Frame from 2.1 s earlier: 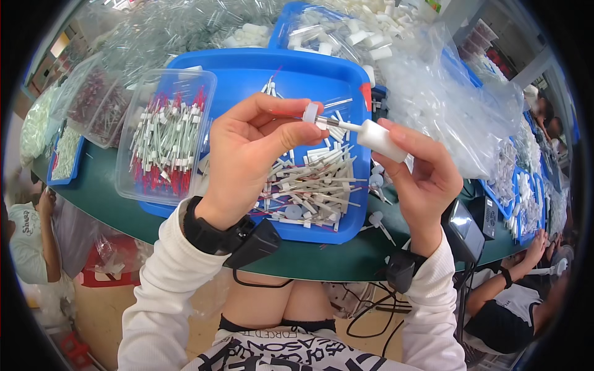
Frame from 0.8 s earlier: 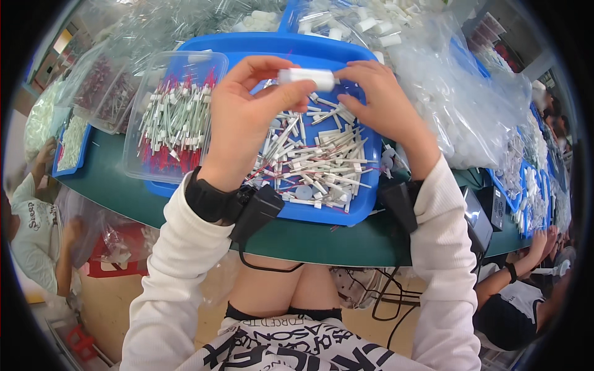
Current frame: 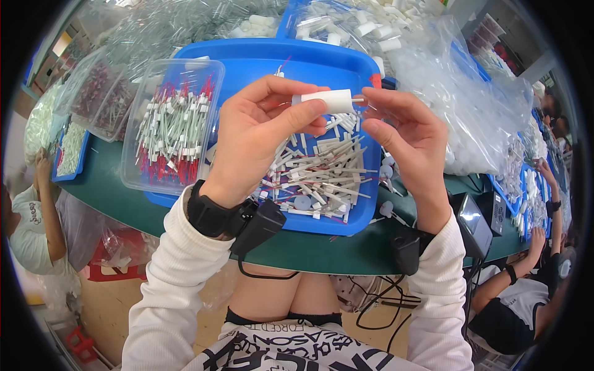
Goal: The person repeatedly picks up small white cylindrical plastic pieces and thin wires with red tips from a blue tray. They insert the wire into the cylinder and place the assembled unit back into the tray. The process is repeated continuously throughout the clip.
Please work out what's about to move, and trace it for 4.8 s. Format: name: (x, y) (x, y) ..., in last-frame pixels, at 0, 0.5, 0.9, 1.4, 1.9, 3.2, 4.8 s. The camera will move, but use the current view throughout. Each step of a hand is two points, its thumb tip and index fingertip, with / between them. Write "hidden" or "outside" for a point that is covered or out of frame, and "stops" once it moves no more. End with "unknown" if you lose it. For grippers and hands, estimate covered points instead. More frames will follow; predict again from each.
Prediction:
white cylinder: (327, 102) (331, 106) (336, 108) (346, 112) (359, 122) (365, 145) (365, 147)
wired stem with gray cap: (297, 102) (300, 104) (309, 105) (320, 105) (332, 116) (341, 142) (342, 142)
clear plastic tube: (379, 109) (379, 112) (376, 114) (383, 123) (368, 123) (367, 144) (368, 144)
left hand: (315, 105)/(316, 91) (317, 106)/(321, 92) (321, 111)/(326, 99) (313, 105)/(316, 93) (323, 126)/(328, 106) (321, 145)/(337, 131) (321, 143)/(331, 136)
right hand: (367, 126)/(368, 97) (367, 128)/(372, 97) (366, 129)/(369, 99) (364, 132)/(368, 107) (364, 135)/(360, 108) (354, 155)/(357, 125) (353, 156)/(358, 124)

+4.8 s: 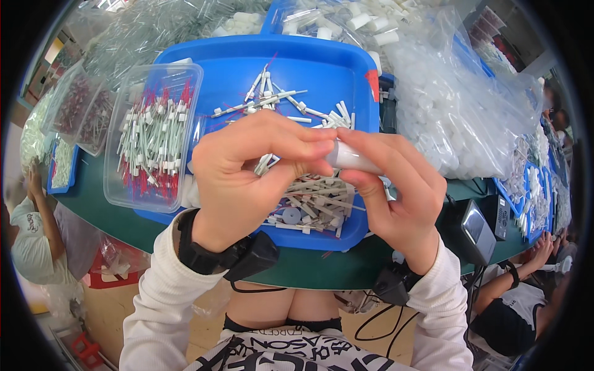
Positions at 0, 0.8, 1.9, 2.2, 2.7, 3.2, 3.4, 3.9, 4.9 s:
white cylinder: (358, 160) (372, 153) (352, 174) (361, 168) (391, 181) (372, 182) (372, 183) (375, 203) (365, 135)
wired stem with gray cap: (331, 154) (343, 142) (350, 151) (362, 143) (392, 154) (366, 152) (366, 153) (376, 180) (327, 130)
clear plastic tube: (360, 160) (374, 155) (352, 176) (361, 171) (391, 184) (373, 185) (373, 185) (375, 206) (368, 136)
left hand: (308, 156)/(317, 148) (321, 161)/(329, 137) (328, 173)/(341, 149) (336, 173)/(356, 144) (344, 184)/(360, 133) (339, 185)/(345, 151) (341, 181)/(352, 148) (355, 201)/(359, 156) (321, 154)/(320, 100)
right hand: (345, 169)/(349, 134) (355, 160)/(361, 132) (358, 163)/(346, 178) (380, 138)/(351, 176) (411, 124)/(391, 193) (399, 139)/(339, 191) (391, 135)/(336, 189) (378, 156)/(365, 222) (405, 154)/(401, 115)

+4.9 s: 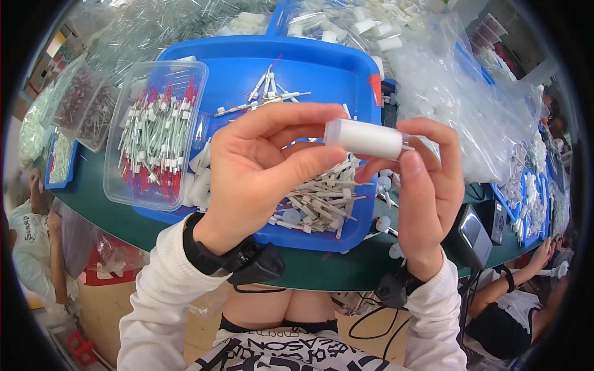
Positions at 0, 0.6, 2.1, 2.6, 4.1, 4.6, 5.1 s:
white cylinder: (369, 140) (367, 193) hidden hidden hidden hidden hidden
wired stem with gray cap: (332, 134) (305, 191) hidden hidden hidden hidden hidden
clear plastic tube: (372, 141) (371, 194) hidden hidden hidden hidden hidden
wired stem with gray cap: hidden hidden hidden hidden (266, 143) (270, 103) (290, 104)
thin white sleeved wire: hidden hidden (283, 173) (312, 118) hidden hidden hidden
left hand: (326, 157)/(326, 104) (262, 230)/(245, 175) (246, 226)/(244, 201) (301, 127)/(313, 107) (261, 147)/(266, 125) (258, 116)/(271, 84) (282, 112)/(290, 90)
right hand: (408, 160)/(405, 122) (462, 133)/(418, 104) (306, 167)/(308, 155) (329, 132)/(328, 111) (380, 134)/(381, 119) (412, 120)/(410, 115) (304, 156)/(312, 150)

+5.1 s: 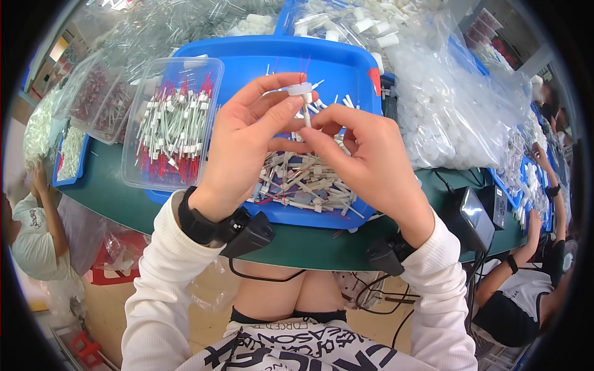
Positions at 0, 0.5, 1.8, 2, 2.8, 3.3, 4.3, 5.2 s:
wired stem with gray cap: (302, 94) (317, 119) (243, 73) (255, 72) (285, 99) (300, 108) (314, 127) (281, 104)
white cylinder: hidden hidden hidden hidden (409, 66) (369, 122) (355, 135) (307, 99)
left hand: (296, 99)/(301, 81) (305, 132)/(308, 98) (245, 88)/(232, 72) (255, 88)/(242, 69) (289, 113)/(282, 89) (291, 109)/(296, 93) (301, 118)/(309, 111) (291, 114)/(288, 90)
right hand: (315, 138)/(322, 134) (361, 126)/(359, 123) (349, 102)/(348, 86) (376, 51)/(378, 48) (382, 66)/(392, 43) (361, 135)/(368, 108) (362, 146)/(365, 113) (354, 111)/(357, 90)

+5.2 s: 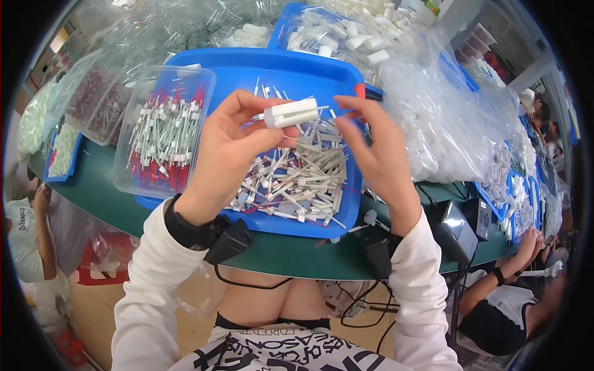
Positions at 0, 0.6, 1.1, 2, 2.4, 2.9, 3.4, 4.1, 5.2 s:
wired stem with gray cap: (270, 118) (269, 125) (272, 129) (303, 143) (303, 144) (306, 146) (308, 148) (309, 149) (315, 153)
white cylinder: (295, 113) (296, 124) (298, 127) (330, 144) (330, 146) (333, 149) (334, 151) (338, 153) (339, 158)
clear plastic tube: hidden (334, 126) (340, 132) (343, 145) (337, 147) (336, 150) (336, 152) (340, 153) (341, 158)
left hand: (279, 128)/(278, 104) (291, 130)/(293, 113) (293, 131)/(296, 115) (292, 151)/(301, 126) (291, 150)/(298, 128) (290, 157)/(304, 136) (295, 161)/(301, 138) (304, 164)/(307, 130) (297, 161)/(302, 148)
right hand: (340, 126)/(344, 105) (335, 137)/(336, 111) (334, 151)/(339, 121) (329, 157)/(333, 125) (331, 158)/(332, 132) (331, 162)/(335, 133) (323, 167)/(328, 137) (328, 162)/(336, 136) (330, 164)/(332, 145)

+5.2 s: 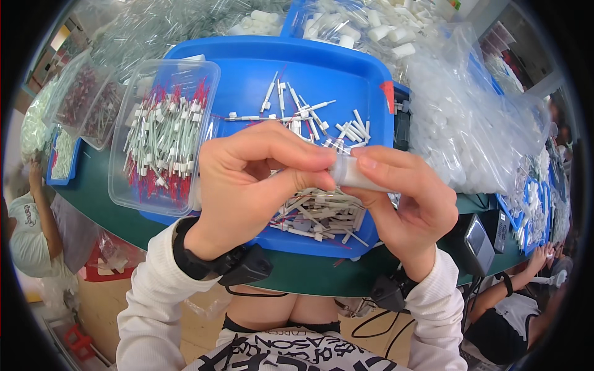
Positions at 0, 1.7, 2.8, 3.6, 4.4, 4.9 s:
wired stem with gray cap: (341, 170) (384, 169) (402, 171) (403, 173) (328, 144) hidden
white cylinder: (368, 176) (385, 191) (395, 192) (396, 192) (365, 150) (210, 137)
clear plastic tube: (371, 177) (385, 193) (394, 194) (395, 195) (368, 150) (214, 138)
left hand: (318, 178)/(325, 164) (343, 207)/(360, 150) (332, 175)/(341, 133) (333, 180)/(340, 132) (319, 168)/(316, 124) (126, 177)/(140, 111)
right hand: (356, 181)/(362, 162) (392, 154)/(382, 199) (407, 156)/(398, 193) (417, 154)/(383, 171) (399, 160)/(393, 146) (415, 136)/(383, 132)

